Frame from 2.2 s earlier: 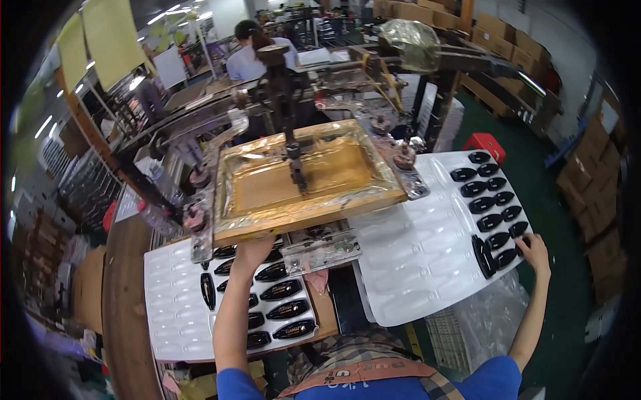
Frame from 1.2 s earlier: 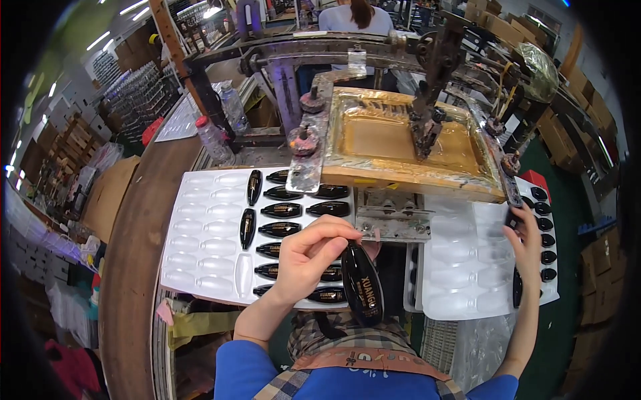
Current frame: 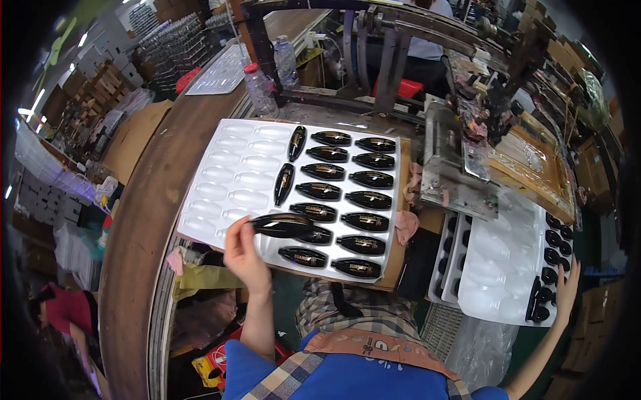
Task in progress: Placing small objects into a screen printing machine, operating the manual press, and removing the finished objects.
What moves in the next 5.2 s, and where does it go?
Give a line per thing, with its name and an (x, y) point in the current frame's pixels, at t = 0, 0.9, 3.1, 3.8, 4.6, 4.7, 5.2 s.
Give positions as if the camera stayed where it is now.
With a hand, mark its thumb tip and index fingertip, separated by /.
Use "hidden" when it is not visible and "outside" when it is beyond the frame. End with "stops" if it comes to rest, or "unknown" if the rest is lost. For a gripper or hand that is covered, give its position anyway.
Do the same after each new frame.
glossy black bottle: (283, 225) (270, 233) stops
glossy black bottle: (559, 297) (561, 297) hidden (270, 140) (265, 146) stops
glossy black bottle: (561, 280) (561, 280) (542, 228) hidden hidden hidden hidden
glossy black bottle: (564, 263) (564, 263) (564, 263) (564, 263) (561, 260) (563, 265) (518, 221)
left hand: (251, 229)/(252, 221) (256, 255)/(251, 250) (359, 114)/(361, 106) (250, 126)/(252, 128) (287, 130)/(283, 120) (330, 136)/(328, 121) (418, 113)/(416, 103)
right hand: (564, 269)/(574, 257) (563, 293)/(563, 290) (539, 243)/(549, 226) (523, 216)/(529, 202) (563, 261)/(564, 259) (566, 263)/(566, 260) (505, 241)/(518, 216)

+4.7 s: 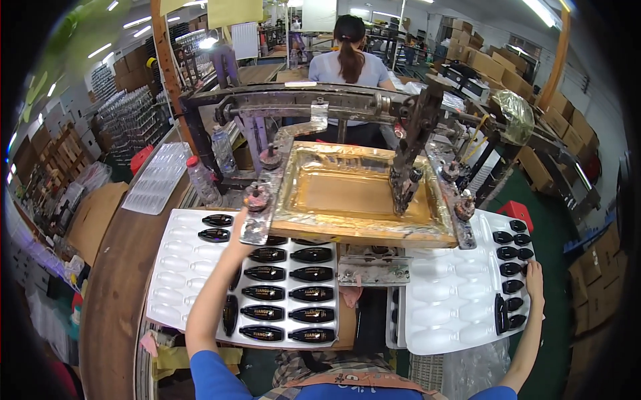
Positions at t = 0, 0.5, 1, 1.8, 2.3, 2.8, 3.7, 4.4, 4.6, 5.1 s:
glossy black bottle: hidden hidden hidden (201, 263) (204, 247) (209, 252) stops
glossy black bottle: (527, 268) (452, 263) (417, 292) (379, 246) hidden hidden hidden (200, 268) (203, 265) (205, 269)
glossy black bottle: (525, 254) (525, 254) (525, 254) (525, 254) (525, 254) (525, 254) (445, 251) hidden hidden hidden
glossy black bottle: (501, 314) (501, 314) (501, 314) (501, 314) (501, 314) (501, 314) hidden hidden (500, 313) (502, 280)
left hand: (267, 221)/(264, 207) (341, 187)/(339, 177) (268, 204)/(273, 200) (182, 246)/(185, 242) (190, 234)/(192, 247) (185, 240)/(180, 246) (316, 206)/(319, 198) (180, 258)/(184, 261) (184, 257)/(187, 263) (259, 234)/(257, 221)
right hand: (530, 264)/(531, 262) (445, 282)/(453, 256) (412, 325)/(409, 311) (380, 255)/(388, 228) (451, 272)/(452, 258) (543, 252)/(547, 247) (443, 258)/(447, 242) (482, 282)/(488, 263) (501, 310)/(509, 298) (507, 273)/(509, 258)

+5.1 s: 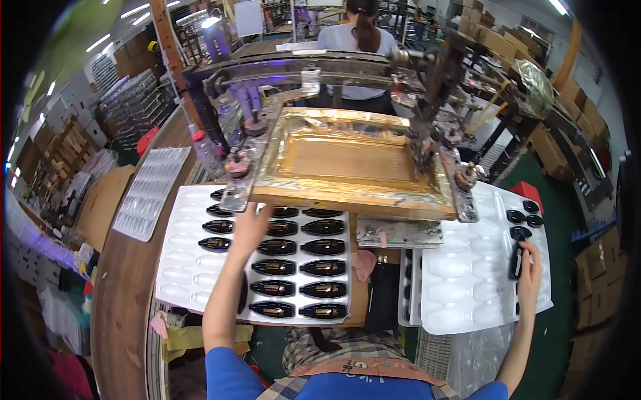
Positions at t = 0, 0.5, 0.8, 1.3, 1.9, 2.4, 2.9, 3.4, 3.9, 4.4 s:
glossy black bottle: hidden hidden (229, 244) (213, 261) stops
glossy black bottle: (516, 261) (400, 220) hidden hidden hidden (390, 218) (283, 224) (209, 285) (205, 291) (209, 282)
glossy black bottle: (526, 304) (526, 304) (526, 304) (526, 304) (524, 306) (526, 277) (492, 261) (446, 239) (392, 215) (395, 216)
left hand: (268, 206)/(266, 193) (317, 167)/(320, 161) (205, 232)/(209, 231) (193, 254)/(194, 257) (274, 213)/(272, 207) (339, 178)/(339, 166) (258, 204)/(260, 194) (183, 284)/(183, 276) (184, 298)/(183, 292) (187, 280)/(188, 275)
right hand: (521, 254)/(523, 238) (398, 225)/(406, 199) (420, 238)/(427, 212) (525, 269)/(533, 251) (516, 310)/(531, 295) (521, 283)/(528, 269) (397, 225)/(403, 200) (390, 229)/(398, 203) (395, 234)/(408, 199) (398, 238)/(411, 201)

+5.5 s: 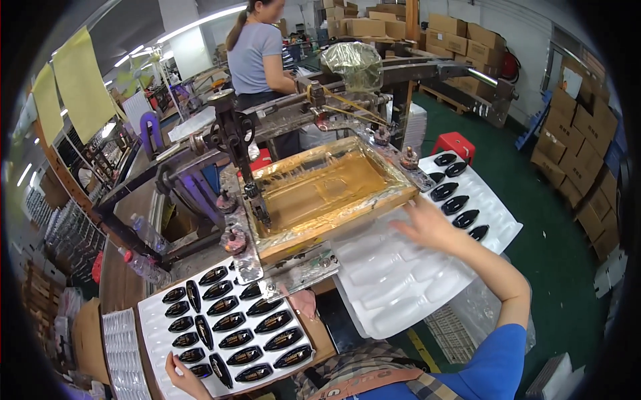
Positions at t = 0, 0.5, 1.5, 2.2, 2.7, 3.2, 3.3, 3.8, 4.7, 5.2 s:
glossy black bottle: (456, 169) (454, 171) hidden hidden hidden hidden hidden hidden (149, 306) (157, 305)
glossy black bottle: (446, 159) (446, 159) (446, 159) (446, 159) (446, 159) (445, 159) (442, 161) (429, 156) hidden hidden
left hand: (176, 360)/(171, 354) (206, 324)/(207, 319) (224, 248)/(228, 245) (183, 382)/(192, 390) (190, 376)/(194, 390) (210, 315)/(209, 314) (231, 293)/(225, 286) (268, 272)/(261, 259) (134, 307)/(133, 307) (143, 309)/(143, 310)
right hand: (399, 224)/(400, 196) (447, 171)/(458, 164) (312, 256)/(310, 231) (396, 215)/(391, 203) (415, 211)/(409, 193) (437, 161)/(445, 148) (436, 162)/(446, 152) (427, 161)/(430, 147) (364, 244)/(363, 220) (487, 232)/(495, 219)

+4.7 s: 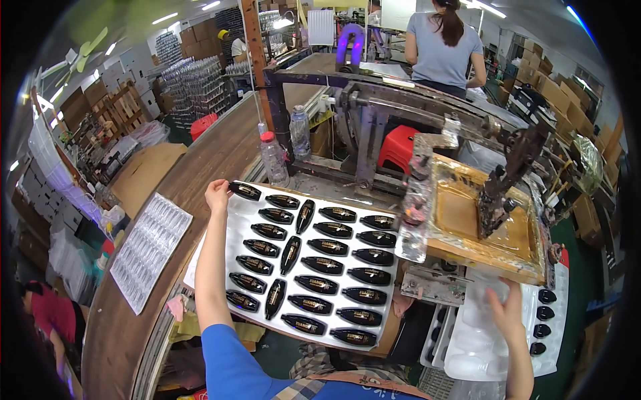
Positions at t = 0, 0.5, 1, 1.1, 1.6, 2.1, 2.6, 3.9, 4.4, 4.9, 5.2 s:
glossy black bottle: hidden hidden hidden hidden hidden (293, 206) (240, 204) (244, 208) stops
glossy black bottle: (538, 349) (538, 354) (547, 350) (547, 346) hidden hidden hidden hidden (272, 200) (237, 218) (237, 219)
glossy black bottle: (542, 331) (542, 331) (542, 331) (542, 331) (542, 331) (542, 331) (541, 332) (501, 286) (450, 265) stops
glossy black bottle: (545, 313) (545, 313) (545, 313) (545, 313) (545, 313) (545, 313) (545, 313) (545, 313) (545, 313) (544, 300) (545, 314)
left hand: (228, 181)/(227, 179) (232, 187)/(232, 187) (322, 188)/(327, 184) (352, 194)/(358, 190) (417, 195)/(422, 194) (281, 181)/(280, 191) (228, 192)/(227, 202) (409, 206)/(414, 199) (257, 179)/(259, 179) (222, 208)/(220, 211) (244, 198)/(243, 196)
right hand: (493, 294)/(505, 275) (539, 355)/(549, 351) (547, 347)/(552, 342) (550, 344)/(553, 338) (468, 279)/(480, 256) (471, 292)/(484, 268) (544, 324)/(558, 310) (492, 298)/(503, 276) (444, 279)/(457, 253) (540, 301)/(551, 293) (546, 310)/(554, 310)

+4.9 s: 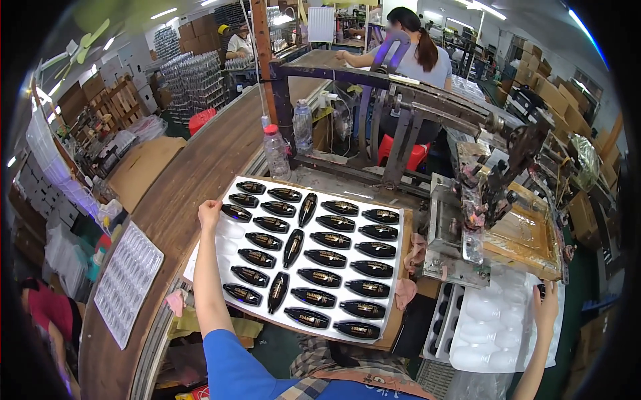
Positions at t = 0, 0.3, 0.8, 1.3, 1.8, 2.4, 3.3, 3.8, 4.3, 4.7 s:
glossy black bottle: (451, 254) (451, 254) (450, 254) (323, 212) (226, 225) stops
glossy black bottle: (541, 291) (542, 305) (519, 275) hidden hidden (445, 252) (316, 231) (217, 241) (220, 247) (220, 247)
glossy black bottle: (545, 290) (545, 290) (545, 290) (545, 290) (543, 286) (543, 279) (450, 254) (448, 253) stops
glossy black bottle: (545, 274) (545, 274) (545, 274) (545, 274) (545, 274) (545, 274) (545, 274) (545, 272) (545, 270) (503, 270)
left hand: (220, 202)/(217, 205) (243, 191)/(242, 189) (393, 205)/(397, 191) (306, 185)/(309, 186) (211, 211)/(211, 220) (296, 199)/(294, 194) (300, 203)/(301, 203) (200, 227)/(200, 230) (273, 216)/(273, 212) (405, 209)/(410, 202)
right hand: (537, 291)/(548, 284) (543, 301)/(551, 301) (511, 289)/(524, 266) (459, 270)/(468, 248) (538, 284)/(549, 282) (537, 285)/(543, 275) (446, 269)/(457, 243) (534, 264)/(539, 257) (543, 266)/(550, 266) (495, 275)/(504, 253)

